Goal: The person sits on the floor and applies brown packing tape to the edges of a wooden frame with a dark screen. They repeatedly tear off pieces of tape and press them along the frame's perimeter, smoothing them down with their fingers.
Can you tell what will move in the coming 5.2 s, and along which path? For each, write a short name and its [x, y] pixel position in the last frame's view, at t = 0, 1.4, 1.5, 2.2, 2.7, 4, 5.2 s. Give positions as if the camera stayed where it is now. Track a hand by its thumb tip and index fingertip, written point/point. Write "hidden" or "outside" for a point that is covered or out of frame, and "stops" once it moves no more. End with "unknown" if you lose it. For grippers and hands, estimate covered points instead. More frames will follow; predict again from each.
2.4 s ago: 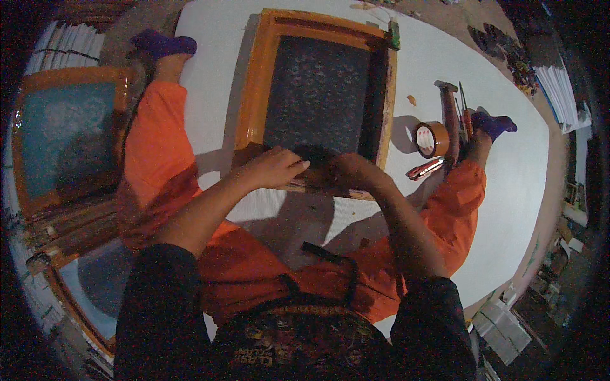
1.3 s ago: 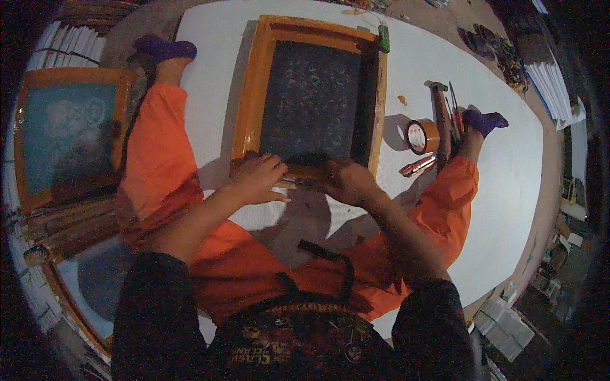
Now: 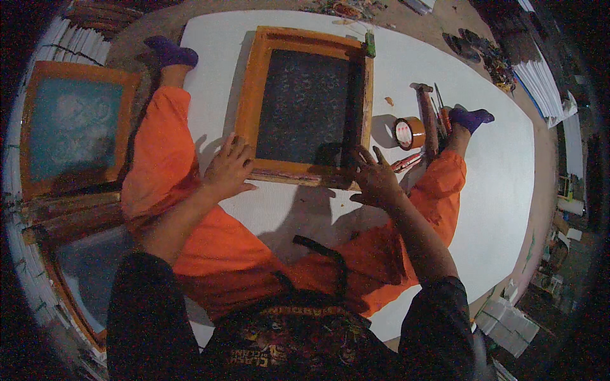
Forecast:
left hand: [253, 189]/[248, 162] [234, 179]/[246, 148] [233, 178]/[246, 148] [241, 185]/[247, 160] [247, 184]/[243, 169] [251, 187]/[243, 169] [258, 188]/[250, 169]
right hand: [355, 196]/[350, 166] [252, 184]/[255, 162] [250, 185]/[253, 162] [266, 171]/[269, 152] [312, 189]/[315, 169] [337, 195]/[339, 175] [347, 197]/[350, 174]

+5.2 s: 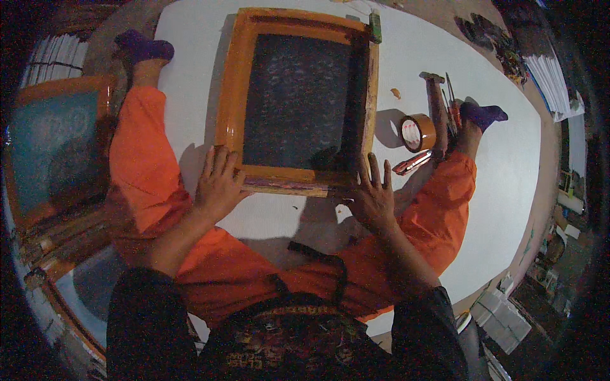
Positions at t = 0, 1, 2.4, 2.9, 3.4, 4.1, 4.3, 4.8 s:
left hand: [249, 193]/[239, 172] [234, 195]/[229, 173] [224, 185]/[224, 151] [226, 188]/[227, 154] [238, 189]/[232, 171] [240, 191]/[235, 172] [254, 199]/[256, 178] [275, 197]/[279, 182]
right hand: [346, 199]/[349, 175] [300, 201]/[303, 175] [230, 191]/[235, 169] [263, 201]/[266, 172] [331, 196]/[328, 174] [342, 195]/[348, 171] [329, 205]/[327, 182] [300, 203]/[295, 184]

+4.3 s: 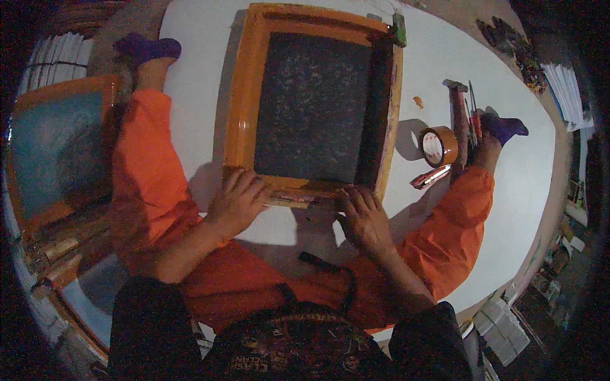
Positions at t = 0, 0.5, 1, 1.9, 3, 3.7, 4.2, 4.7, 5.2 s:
roll of brown packing tape: [438, 146] [438, 146] [438, 146] [435, 145] [362, 206] [317, 249] [307, 266] [306, 266] [314, 253]
left hand: [264, 207]/[267, 185] [286, 206]/[291, 191] [281, 209]/[275, 193] [308, 210]/[294, 189] [319, 195]/[326, 182] [319, 263]/[303, 211] [309, 274]/[302, 231] [312, 275]/[305, 233] [321, 261]/[307, 226]
right hand: [341, 216]/[341, 193] [311, 213]/[308, 193] [316, 216]/[315, 196] [433, 153]/[452, 131] [369, 215]/[388, 196] [351, 260]/[368, 253] [344, 260]/[343, 258] [346, 257]/[348, 259] [392, 222]/[383, 220]

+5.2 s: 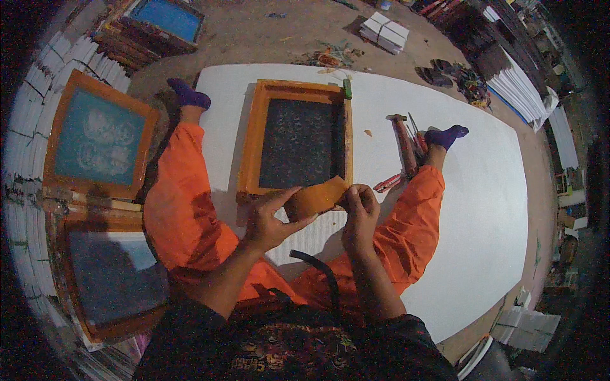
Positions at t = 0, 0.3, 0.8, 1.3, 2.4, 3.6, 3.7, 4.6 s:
roll of brown packing tape: [304, 204] [304, 201] [303, 186] [303, 192] [326, 223] [368, 220] [369, 220] [374, 213]
left hand: [310, 220]/[298, 189] [308, 220]/[290, 191] [319, 193]/[313, 175] [301, 187]/[296, 182] [289, 216]/[284, 219] [253, 205]/[249, 207] [254, 205]/[249, 208] [249, 199]/[247, 202]
right hand: [353, 187]/[348, 189] [354, 181]/[349, 183] [323, 179]/[325, 179] [308, 190]/[319, 178] [319, 236]/[321, 212] [359, 234]/[361, 208] [362, 230]/[365, 207] [370, 218]/[366, 207]

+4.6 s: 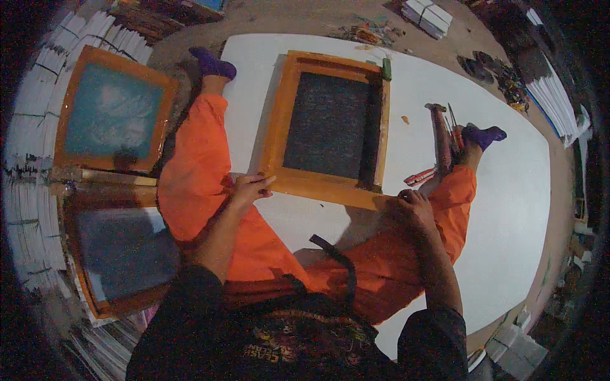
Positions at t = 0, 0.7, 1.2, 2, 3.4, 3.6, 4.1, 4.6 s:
red utility knife: [419, 177] [419, 177] [419, 177] [419, 177] [425, 163] [430, 163] [380, 199] [377, 196]
right hand: [395, 212]/[393, 200] [397, 210]/[394, 200] [393, 208]/[392, 197] [390, 208]/[389, 196] [421, 169]/[430, 161] [425, 171]/[436, 162] [382, 210]/[382, 193] [378, 209]/[379, 187]

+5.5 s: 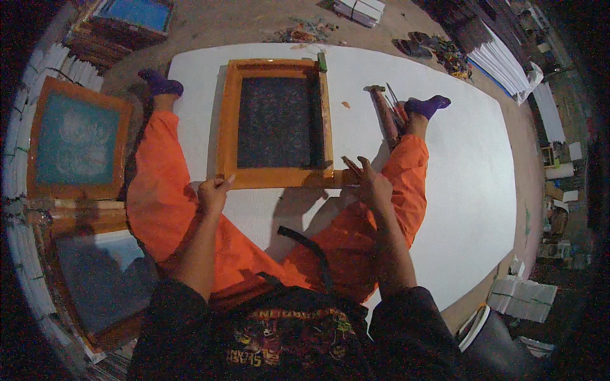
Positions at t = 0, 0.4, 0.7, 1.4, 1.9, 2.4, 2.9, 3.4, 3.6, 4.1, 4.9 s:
roll of brown packing tape: [360, 178] [369, 175] [368, 130] [365, 137] stops
red utility knife: [353, 168] [367, 164] [365, 134] [348, 149] stops
strip of brown tape: [279, 178] [274, 177] [253, 170] [257, 162] [272, 157] [276, 161] [275, 162] [273, 165] [274, 168] [273, 171] [274, 176]
left hand: [232, 177]/[227, 188] [226, 178]/[219, 183] [213, 171]/[206, 174] [241, 161]/[230, 162] [219, 148]/[211, 153] [227, 153]/[219, 156] [226, 158]/[222, 161] [222, 160]/[218, 163] [223, 164]/[219, 166] [224, 166]/[219, 163] [229, 174]/[227, 172]
right hand: [351, 183]/[362, 165] [368, 189]/[372, 176] [367, 141]/[379, 130] [278, 178]/[277, 168] [327, 164]/[330, 163] [331, 162]/[333, 159] [334, 159]/[339, 151] [332, 169]/[332, 165] [329, 172]/[328, 167] [331, 178]/[329, 173] [330, 177]/[327, 175]

